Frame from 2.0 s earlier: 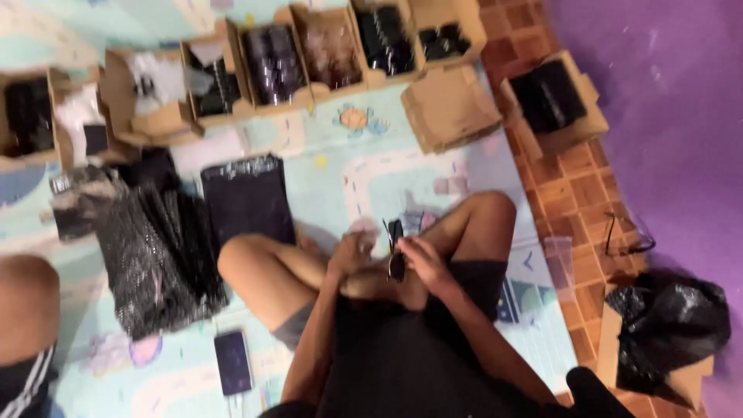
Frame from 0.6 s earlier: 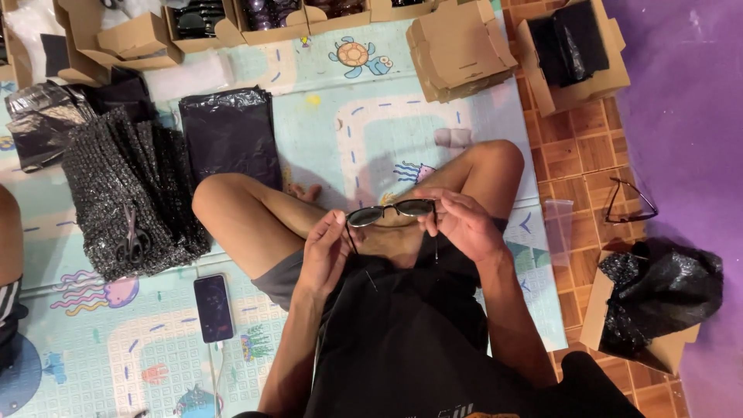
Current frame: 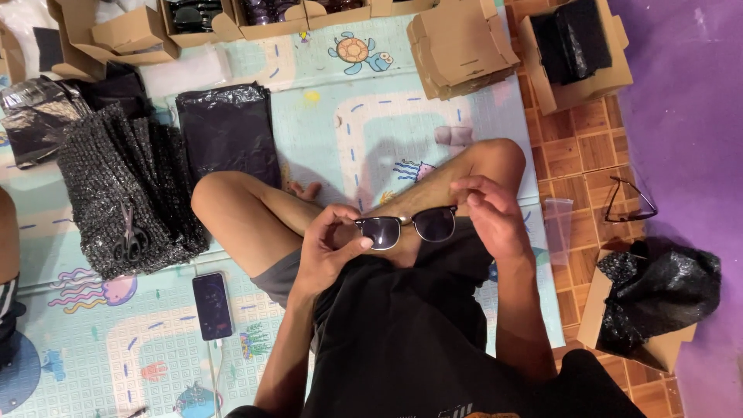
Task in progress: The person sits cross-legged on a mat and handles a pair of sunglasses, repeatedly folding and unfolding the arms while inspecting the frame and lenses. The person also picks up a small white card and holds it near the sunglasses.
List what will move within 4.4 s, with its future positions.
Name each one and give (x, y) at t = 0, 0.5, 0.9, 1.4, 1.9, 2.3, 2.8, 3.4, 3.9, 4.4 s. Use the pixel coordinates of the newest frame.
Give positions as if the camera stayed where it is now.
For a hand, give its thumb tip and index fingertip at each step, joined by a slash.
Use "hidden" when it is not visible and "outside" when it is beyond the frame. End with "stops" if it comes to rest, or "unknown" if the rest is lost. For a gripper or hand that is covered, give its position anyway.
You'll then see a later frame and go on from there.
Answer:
black half-rim sunglasses: (405, 226) (403, 228) (405, 223) (409, 214) (399, 190) (396, 188) (398, 203) (385, 190) (379, 177) (370, 189)
left hand: (370, 241)/(356, 218) (367, 236)/(357, 213) (367, 230)/(355, 202) (375, 224)/(361, 198) (370, 196)/(367, 171) (346, 183)/(366, 171) (346, 209)/(353, 211) (334, 192)/(349, 199) (342, 195)/(343, 171) (361, 198)/(358, 183)
right hand: (474, 198)/(457, 179) (464, 214)/(449, 192) (466, 210)/(446, 184) (460, 203)/(441, 180) (445, 177)/(425, 165) (436, 168)/(416, 160) (443, 186)/(419, 185) (432, 178)/(427, 196) (413, 190)/(411, 201) (382, 222)/(380, 240)

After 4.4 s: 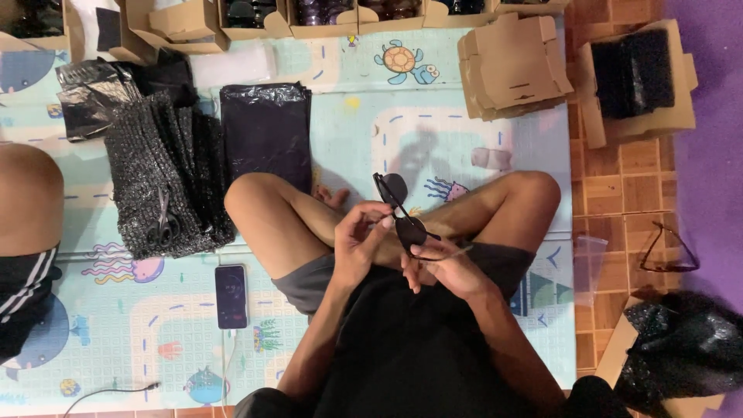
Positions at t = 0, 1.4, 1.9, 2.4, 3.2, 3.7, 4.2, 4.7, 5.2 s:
black half-rim sunglasses: (402, 212) (410, 228) (404, 227) (423, 231) (404, 226) (393, 211) (421, 207) (425, 216) (414, 229)
left hand: (391, 221)/(391, 206) (406, 235)/(413, 237) (402, 236)/(401, 231) (422, 247)/(417, 235) (408, 239)/(405, 232) (399, 218)/(394, 207) (395, 229)/(399, 227) (398, 216)/(396, 194) (401, 211)/(399, 181)
right hand: (408, 247)/(405, 264) (453, 244)/(450, 247) (477, 219)/(470, 221) (410, 257)/(413, 258) (472, 205)/(470, 194) (425, 220)/(417, 207) (457, 207)/(446, 209) (439, 232)/(432, 230) (434, 237)/(430, 228)

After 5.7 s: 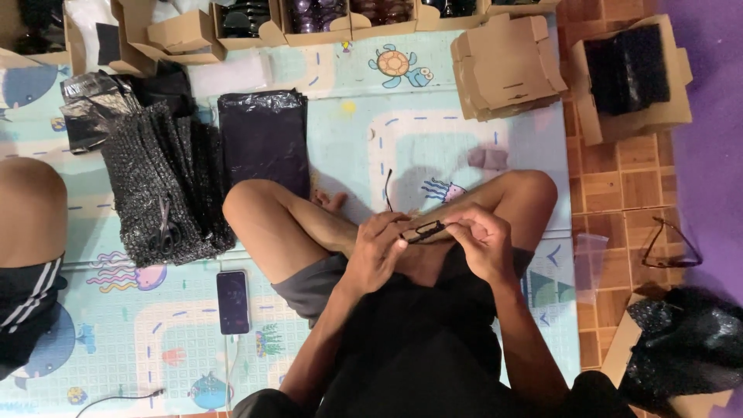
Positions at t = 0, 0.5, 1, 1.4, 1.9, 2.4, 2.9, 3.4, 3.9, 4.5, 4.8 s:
black half-rim sunglasses: (421, 231) (422, 230) (429, 256) (420, 251) (440, 260) (420, 244) (429, 267) (420, 238) (419, 250) (418, 246) (439, 268)
left hand: (405, 239)/(415, 226) (412, 234)/(418, 225) (402, 225)/(406, 219) (397, 224)/(401, 220) (395, 226)/(400, 220) (402, 231)/(404, 224) (392, 225)/(398, 222) (421, 248)/(423, 233) (403, 233)/(408, 227) (407, 232)/(413, 224) (395, 230)/(404, 224)
right hand: (444, 221)/(443, 215) (442, 220)/(441, 211) (442, 225)/(438, 214) (432, 229)/(430, 211) (444, 223)/(441, 214) (436, 223)/(433, 211) (430, 231)/(426, 223) (438, 218)/(436, 208) (433, 225)/(431, 216) (436, 222)/(433, 213) (435, 228)/(430, 220)

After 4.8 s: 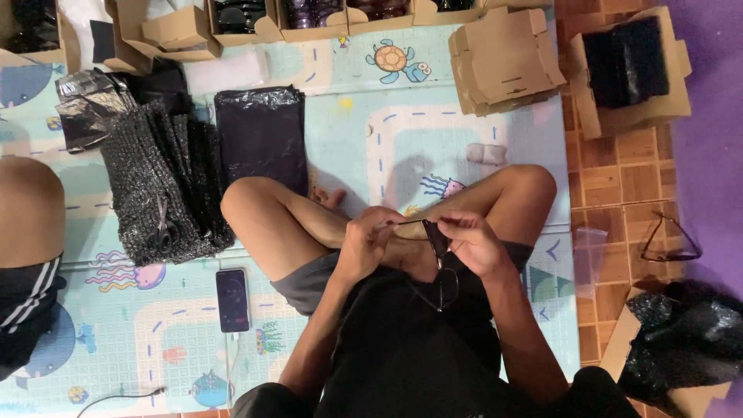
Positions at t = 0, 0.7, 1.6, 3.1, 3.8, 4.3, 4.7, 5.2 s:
black half-rim sunglasses: (440, 262) (418, 241) (408, 222) (399, 188) (401, 188) (401, 184) (403, 191) (406, 198)
left hand: (396, 225)/(405, 218) (404, 217)/(406, 207) (414, 266)/(424, 263) (384, 194)/(383, 184) (387, 190)/(385, 184) (402, 203)/(387, 181) (415, 200)/(404, 193) (417, 200)/(408, 204)
right hand: (436, 223)/(431, 215) (429, 221)/(424, 215) (434, 200)/(435, 200) (430, 191)/(421, 187) (427, 182)/(421, 190) (428, 184)/(419, 190) (425, 195)/(421, 197) (417, 194)/(417, 191)

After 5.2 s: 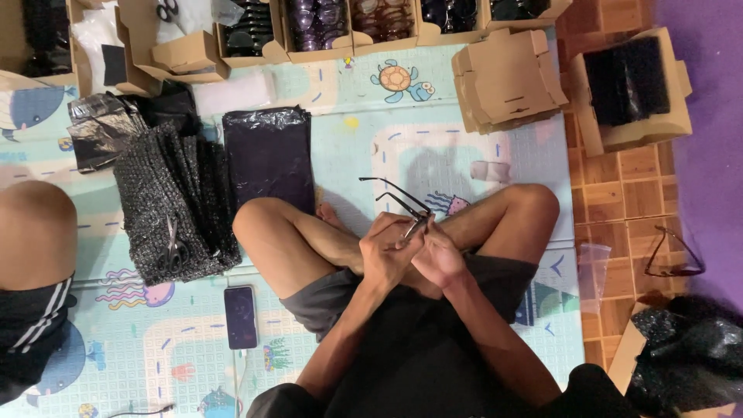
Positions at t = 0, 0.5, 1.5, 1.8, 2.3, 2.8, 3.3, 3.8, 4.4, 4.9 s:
black half-rim sunglasses: (413, 223) (414, 222) (418, 213) (423, 210) (424, 208) (419, 209) (416, 213) (423, 222) (401, 212) (431, 225)
left hand: (424, 227)/(415, 230) (418, 226)/(414, 231) (417, 220)/(422, 218) (416, 220)/(423, 229) (416, 223)/(427, 222) (419, 237)/(417, 234) (410, 225)/(408, 200) (420, 218)/(438, 208) (391, 215)/(381, 188) (428, 271)/(430, 234)
right hand: (423, 217)/(423, 215) (424, 218)/(420, 227) (442, 219)/(437, 258) (434, 216)/(433, 232) (419, 219)/(427, 222) (438, 212)/(440, 214) (423, 229)/(412, 211) (436, 325)/(433, 329) (426, 232)/(422, 227) (441, 204)/(437, 201)

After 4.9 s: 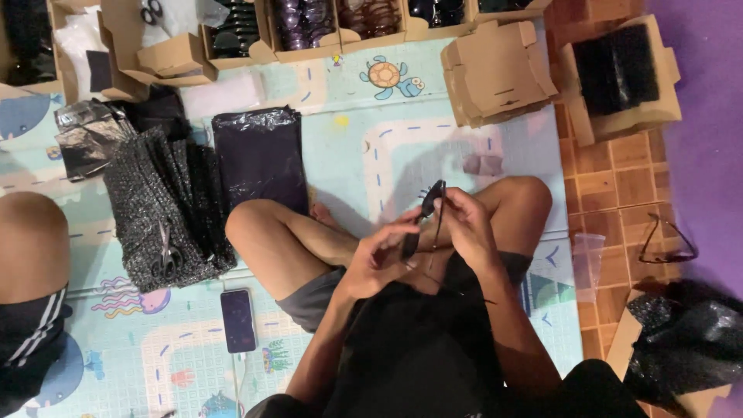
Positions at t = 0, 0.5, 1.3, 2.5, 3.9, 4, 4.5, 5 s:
black half-rim sunglasses: (423, 221) (406, 240) (404, 282) (389, 325) (383, 223) (384, 228) (376, 234) (385, 247)
small white card-like cloth: (483, 164) (483, 164) (483, 164) (483, 164) (472, 151) (461, 157) (400, 236) (414, 243)
left hand: (421, 267)/(422, 230) (386, 276)/(411, 237) (407, 261)/(410, 248) (391, 285)/(409, 282) (380, 198)/(384, 201) (388, 212)/(389, 205) (391, 244)/(390, 220) (398, 258)/(396, 220)
right hand: (433, 199)/(428, 197) (414, 228)/(422, 212) (399, 260)/(409, 270) (405, 287)/(425, 289) (463, 165)/(465, 163) (454, 171)/(454, 167) (406, 228)/(399, 230) (424, 237)/(421, 217)

